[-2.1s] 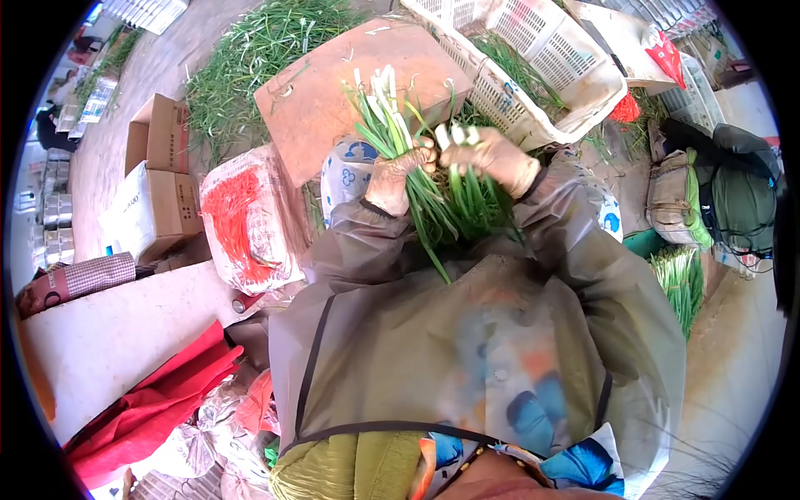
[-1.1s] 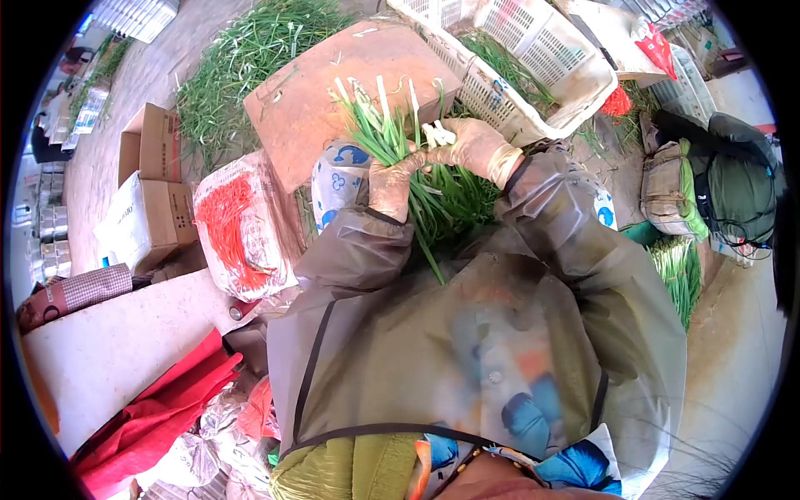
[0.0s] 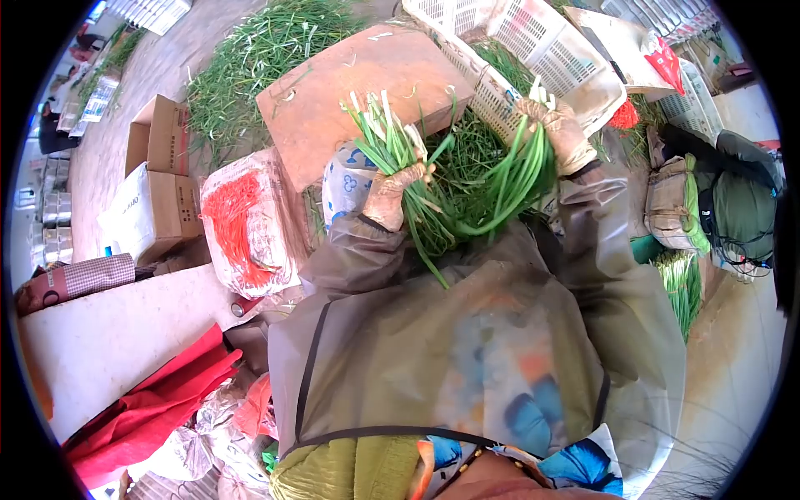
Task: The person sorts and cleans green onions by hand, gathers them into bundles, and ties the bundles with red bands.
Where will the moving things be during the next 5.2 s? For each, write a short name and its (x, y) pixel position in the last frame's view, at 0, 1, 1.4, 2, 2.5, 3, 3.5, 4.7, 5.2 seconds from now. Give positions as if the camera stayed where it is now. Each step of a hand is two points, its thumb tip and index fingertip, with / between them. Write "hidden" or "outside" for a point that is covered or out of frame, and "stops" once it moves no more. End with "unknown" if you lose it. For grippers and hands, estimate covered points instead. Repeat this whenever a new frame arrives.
bundle of trimmed green onions: (525, 160) (478, 164) (537, 129) (508, 144) (483, 159) (480, 168) (527, 155) (514, 158) (487, 163)
loose bunch of green onions: (398, 152) (411, 147) (375, 164) (431, 116) (437, 125) (422, 141) (411, 148) (404, 152) (435, 160)
left hand: (421, 171)/(421, 153) (430, 164)/(435, 152) (396, 158)/(386, 149) (468, 132)/(462, 125) (460, 144)/(456, 137) (456, 159)/(450, 141) (445, 168)/(436, 152) (408, 140)/(424, 128) (458, 173)/(469, 152)
right hand: (523, 105)/(521, 102) (449, 122)/(454, 114) (539, 74)/(533, 63) (488, 95)/(476, 84) (465, 129)/(471, 110) (460, 139)/(457, 129) (508, 93)/(504, 89) (509, 120)/(494, 104) (456, 118)/(454, 113)

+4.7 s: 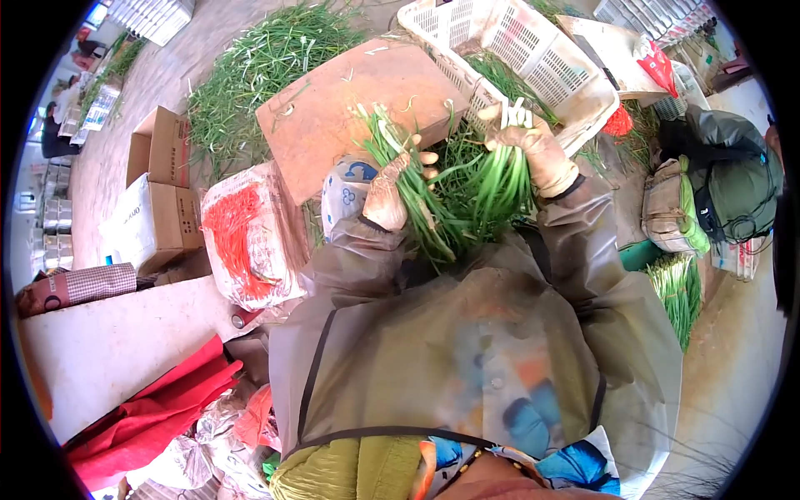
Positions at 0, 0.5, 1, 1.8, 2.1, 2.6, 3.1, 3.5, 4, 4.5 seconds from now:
bundle of trimmed green onions: (506, 169) (480, 174) (494, 165) (484, 184) (472, 188) (488, 180) (522, 172) (499, 172) (505, 182) (495, 172)
loose bunch of green onions: (400, 165) (429, 173) (423, 169) (413, 163) (423, 163) (406, 160) (418, 157) (438, 171) (451, 176) (440, 177)
left hand: (403, 154)/(419, 141) (451, 184)/(462, 164) (438, 187)/(455, 182) (429, 169)/(444, 168) (445, 172)/(450, 167) (427, 167)/(430, 152) (439, 175)/(439, 156) (452, 198)/(459, 183) (466, 208)/(472, 191) (445, 193)/(461, 170)
right hand: (500, 131)/(486, 116) (449, 131)/(448, 126) (471, 116)/(467, 111) (458, 141)/(455, 136) (442, 140)/(448, 129) (468, 138)/(474, 135) (503, 120)/(500, 113) (481, 121)/(473, 115) (489, 128)/(472, 110) (483, 119)/(480, 114)

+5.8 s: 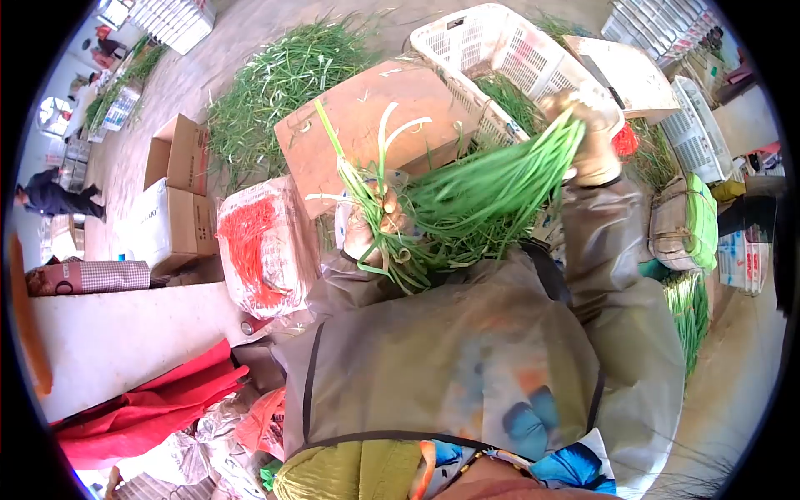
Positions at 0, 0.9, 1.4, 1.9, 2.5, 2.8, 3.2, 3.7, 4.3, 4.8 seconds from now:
bundle of trimmed green onions: (525, 169) (536, 160) (623, 163) (611, 175) (517, 216) (496, 224) (481, 220) (456, 204) (335, 153) (406, 145)
loose bunch of green onions: (378, 212) (468, 218) (463, 160) hidden hidden hidden hidden hidden hidden hidden
left hand: (368, 203)/(383, 189) (478, 217)/(486, 203) (459, 131)/(468, 122) (463, 206)/(460, 192) (543, 217)/(544, 190) (520, 228)/(525, 204) (502, 203)/(510, 180) (470, 185)/(486, 157) (259, 150)/(250, 137) (425, 142)/(426, 125)
right hand: (571, 104)/(558, 101) (540, 107)/(540, 106) (667, 116)/(654, 101) (618, 118)/(605, 100) (539, 127)/(523, 101) (556, 101)/(546, 90) (523, 154)/(517, 140) (557, 119)/(555, 105) (570, 157)/(564, 149) (409, 193)/(421, 129)

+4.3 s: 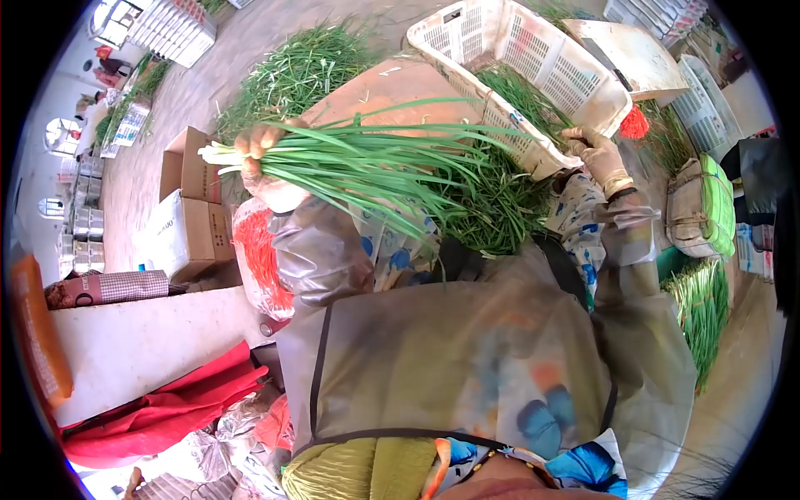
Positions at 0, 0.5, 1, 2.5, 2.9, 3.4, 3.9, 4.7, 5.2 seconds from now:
bundle of trimmed green onions: (325, 160) (411, 146) (441, 156) (460, 144) (381, 119) (409, 119) stops
red band: hidden hidden hidden (419, 131) (436, 101) stops
handful of untrimmed green onions: hidden hidden hidden hidden hidden hidden hidden (509, 147) (558, 75)
left hand: (249, 165)/(240, 153) (412, 142)/(412, 124) (304, 188)/(303, 180) (373, 98)/(364, 88) (391, 95)/(389, 86) (445, 104)/(445, 95) (453, 106)/(453, 99) (458, 102)/(459, 91) (487, 114)/(478, 87)
right hand: (572, 144)/(567, 136) (404, 193)/(411, 128) (410, 149)/(406, 140) (436, 127)/(437, 123) (390, 110)/(400, 98) (553, 153)/(555, 152) (526, 168)/(529, 169) (528, 177)/(517, 172) (568, 97)/(560, 90)

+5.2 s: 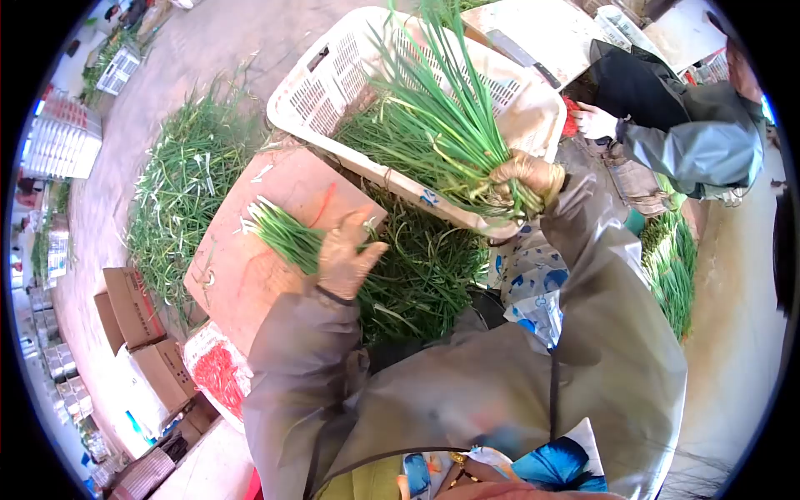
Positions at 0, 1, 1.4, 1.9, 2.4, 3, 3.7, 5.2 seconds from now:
handful of untrimmed green onions: (475, 144) (396, 435) (310, 446) (374, 451) (366, 428) (365, 430) (366, 430) (359, 431)
left hand: (389, 246)/(366, 208) (400, 481)/(401, 443) (341, 474)/(347, 440) (363, 478)/(399, 428) (390, 452)/(391, 429) (389, 465)/(386, 422) (381, 456)/(394, 430) (372, 447)/(375, 416)
right hand: (494, 180)/(479, 163) (516, 375)/(498, 367) (555, 268)/(537, 266) (430, 386)/(419, 371) (389, 415)/(384, 396) (536, 410)/(520, 410) (383, 424)/(371, 403) (385, 388)/(389, 375)

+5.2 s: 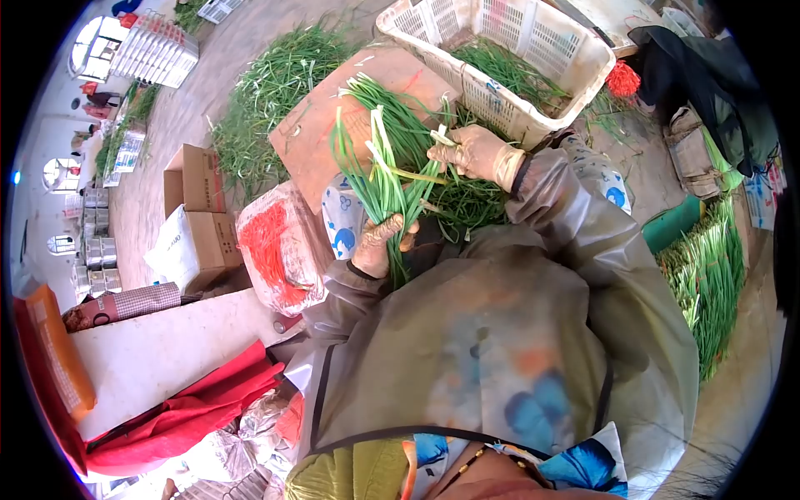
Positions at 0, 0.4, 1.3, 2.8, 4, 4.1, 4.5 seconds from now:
handful of untrimmed green onions: (390, 203) (384, 206) (402, 186) (407, 194) (395, 197) (393, 194) (406, 173)
left hand: (396, 218)/(410, 201) (392, 223)/(405, 226) (425, 209)/(425, 188) (409, 178)/(411, 168) (410, 197)/(402, 187) (407, 195)/(400, 186) (419, 192)/(426, 181)
right hand: (429, 153)/(435, 159) (487, 106)/(485, 98) (410, 138)/(412, 124) (437, 145)/(430, 142) (485, 132)/(471, 129) (480, 136)/(477, 128) (453, 129)/(449, 131)

